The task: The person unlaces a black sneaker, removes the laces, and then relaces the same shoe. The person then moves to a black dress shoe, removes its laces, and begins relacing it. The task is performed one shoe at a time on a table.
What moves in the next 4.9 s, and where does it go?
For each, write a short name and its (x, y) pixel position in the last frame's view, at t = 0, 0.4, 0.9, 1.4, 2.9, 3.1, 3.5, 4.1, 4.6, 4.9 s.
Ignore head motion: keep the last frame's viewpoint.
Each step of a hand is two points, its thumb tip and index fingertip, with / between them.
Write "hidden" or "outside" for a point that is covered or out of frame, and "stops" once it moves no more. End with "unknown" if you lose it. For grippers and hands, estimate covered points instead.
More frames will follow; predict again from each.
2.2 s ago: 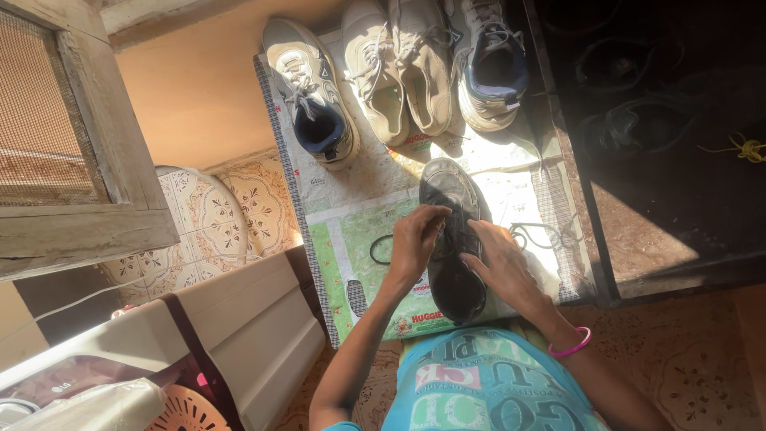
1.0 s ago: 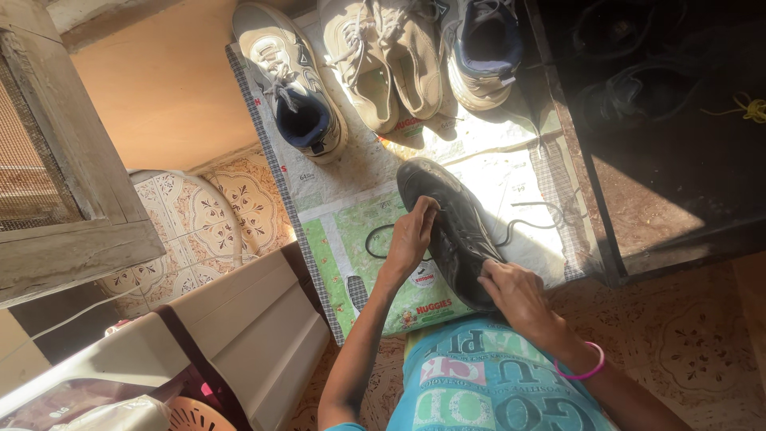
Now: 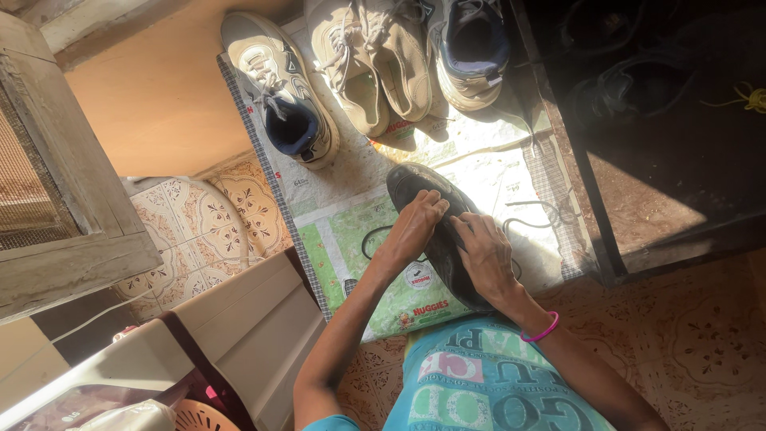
black shoelace: (434, 218) (436, 217) (435, 213) (436, 217) (424, 220) (404, 215) (403, 231) (420, 214) (421, 210) (428, 210)
left hand: (433, 216)/(444, 205) (439, 215)/(448, 208) (437, 213)/(439, 200) (441, 222)/(437, 218) (429, 214)/(428, 211) (388, 205)/(387, 196) (445, 258)/(446, 231) (431, 220)/(429, 216) (434, 214)/(432, 213) (439, 218)/(435, 211)
right hand: (459, 249)/(453, 218) (458, 245)/(453, 218) (457, 226)/(453, 208) (457, 224)/(450, 207) (443, 231)/(442, 205) (456, 219)/(451, 226) (454, 233)/(431, 219) (454, 219)/(447, 201) (456, 210)/(446, 198) (452, 204)/(450, 197)

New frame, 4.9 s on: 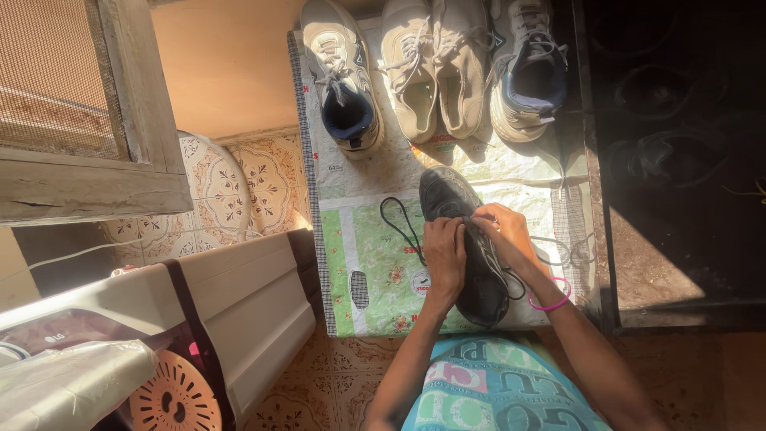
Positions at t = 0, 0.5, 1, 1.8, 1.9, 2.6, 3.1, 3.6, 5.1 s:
black sneaker: (468, 244) (462, 243) (472, 243) (499, 224) (498, 224) (498, 225) (499, 225) (499, 219) (497, 216)
black shoelace: (455, 218) (424, 197) (362, 232) (403, 210) (386, 205) (412, 208) (419, 209) (428, 207) (429, 193)
left hand: (464, 227)/(462, 220) (356, 187)/(365, 186) outside/(4, 296) (340, 207)/(338, 195) (417, 215)/(418, 207) (468, 229)/(468, 223) (471, 233)/(474, 222) (458, 205)/(465, 200) (445, 219)/(447, 213)
right hand: (478, 219)/(477, 213) (468, 239)/(472, 209) (485, 242)/(476, 210) (503, 242)/(505, 225) (496, 249)/(500, 231) (490, 235)/(482, 217) (484, 227)/(481, 223) (507, 227)/(500, 226) (510, 227)/(496, 223)

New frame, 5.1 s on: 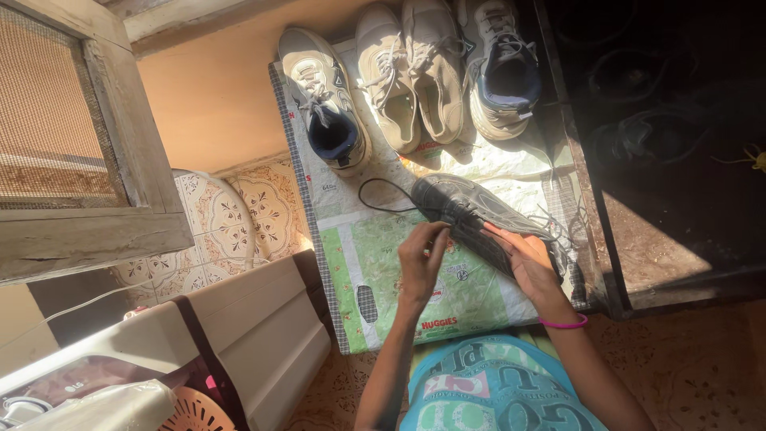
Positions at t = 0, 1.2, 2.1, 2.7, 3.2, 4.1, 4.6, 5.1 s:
black sneaker: (487, 220) (484, 227) (484, 224) (485, 230) (488, 227) (486, 231) (463, 233) (450, 233)
black shoelace: (415, 207) (436, 214) (348, 264) (426, 226) (427, 224) (432, 228) (544, 229) (512, 237)
left hand: (435, 230)/(436, 225) (477, 216)/(469, 213) outside (453, 250)/(454, 239) (461, 257)/(466, 241) (512, 272)/(485, 229) (441, 252)/(421, 222) (437, 250)/(421, 215)
right hand: (500, 230)/(487, 227) (486, 206)/(482, 204) (495, 246)/(503, 248) (488, 241)/(479, 236) (492, 243)/(475, 232) (501, 236)/(500, 232) (733, 204)/(706, 211) unknown

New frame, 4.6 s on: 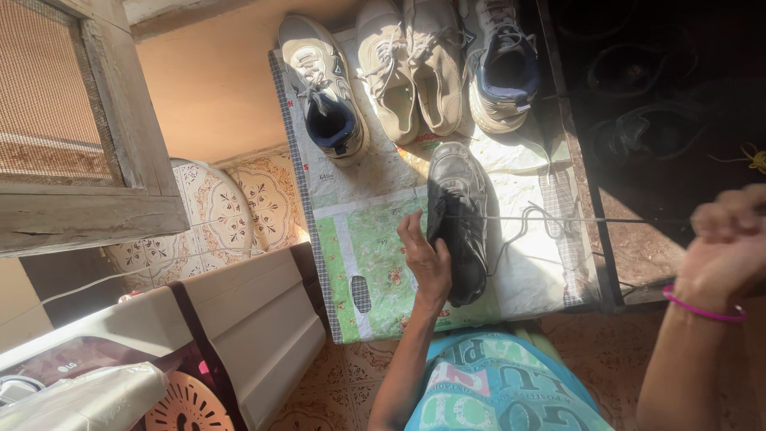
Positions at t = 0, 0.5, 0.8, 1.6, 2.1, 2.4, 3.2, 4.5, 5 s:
black sneaker: (458, 221) (445, 220) (447, 218) (451, 214) (448, 214) (449, 217) (459, 211) (459, 215) (463, 202)
black shoelace: (539, 218) (507, 224) (483, 229) (453, 225) (450, 209) (453, 213) (338, 204) (430, 199) (448, 192)
left hand: (436, 241)/(417, 210) (432, 239)/(416, 202) (479, 259)/(479, 238) (442, 237)/(442, 229) (454, 218)/(453, 218) (457, 220)/(456, 219) (132, 236)/(153, 215) (441, 229)/(448, 214) (466, 232)/(463, 208)

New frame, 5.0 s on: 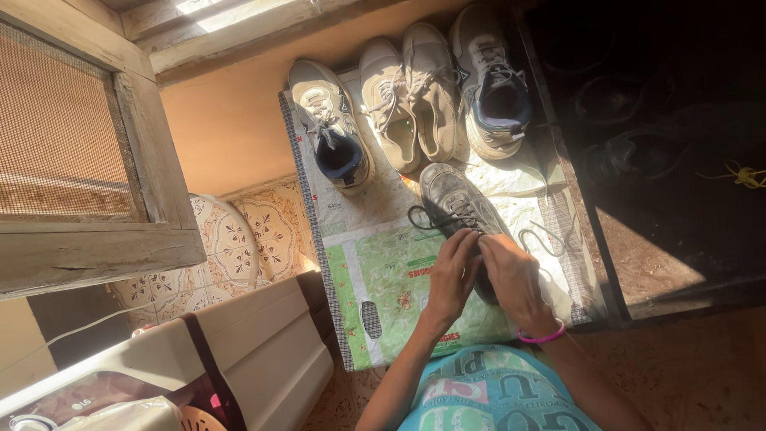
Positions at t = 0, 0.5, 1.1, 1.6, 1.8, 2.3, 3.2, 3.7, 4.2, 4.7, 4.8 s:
black sneaker: (470, 231) (460, 241) (451, 246) (450, 248) (450, 247) (450, 250) (450, 250) (455, 248) stops
black shoelace: (455, 223) (388, 262) (449, 242) (448, 239) (446, 234) (466, 235) (410, 245) (435, 250) (447, 249) (453, 243) (454, 244)
left hand: (475, 260)/(471, 238) (257, 324)/(260, 305) (455, 254)/(454, 247) (459, 247)/(457, 246) (457, 246)/(455, 243) (465, 234)/(465, 227) (367, 258)/(364, 246) (444, 278)/(446, 269) (451, 279)/(456, 265) (462, 287)/(463, 260) (477, 293)/(463, 269)
right hand: (483, 251)/(481, 244) (489, 254)/(477, 228) (473, 252)/(470, 238) (477, 251)/(471, 238) (478, 248)/(468, 238) (474, 245)/(478, 225) (486, 267)/(485, 244) (473, 273)/(466, 255) (470, 268)/(464, 252) (476, 266)/(474, 259) (476, 263)/(475, 258)

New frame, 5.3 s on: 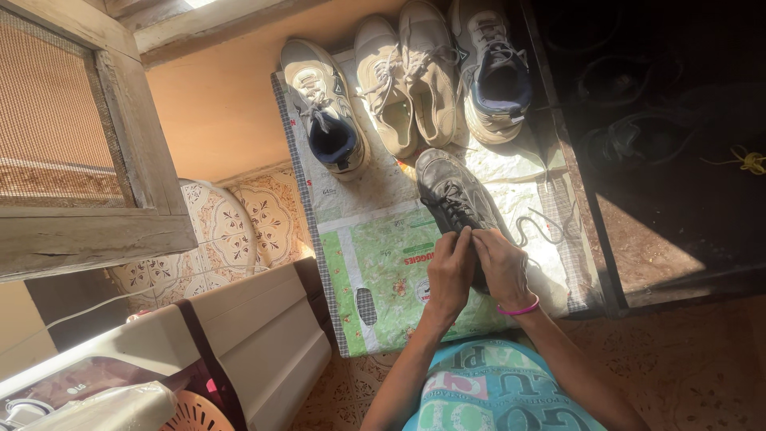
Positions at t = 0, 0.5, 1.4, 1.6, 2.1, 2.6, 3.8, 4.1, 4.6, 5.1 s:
black sneaker: (462, 220) (461, 216) (464, 208) (456, 211) (448, 212) (451, 219) (447, 216) (424, 228) stops
black shoelace: (461, 215) (451, 212) (449, 240) (409, 258) (455, 238) (457, 228) (369, 247) (375, 235) (457, 237) (458, 243)
left hand: (469, 253)/(465, 229) (452, 233)/(449, 220) (440, 275)/(442, 265) (343, 330)/(352, 311) (475, 268)/(478, 255) (454, 254)/(439, 238) (247, 270)/(244, 265) (328, 226)/(294, 210) (416, 258)/(401, 220) (425, 260)/(407, 252)
right hand: (476, 238)/(473, 231) (467, 236)/(460, 221) (462, 245)/(457, 215) (445, 245)/(449, 208) (480, 276)/(466, 242) (471, 245)/(466, 237) (462, 252)/(458, 211) (457, 259)/(464, 235) (515, 221)/(508, 247) (503, 254)/(505, 244)

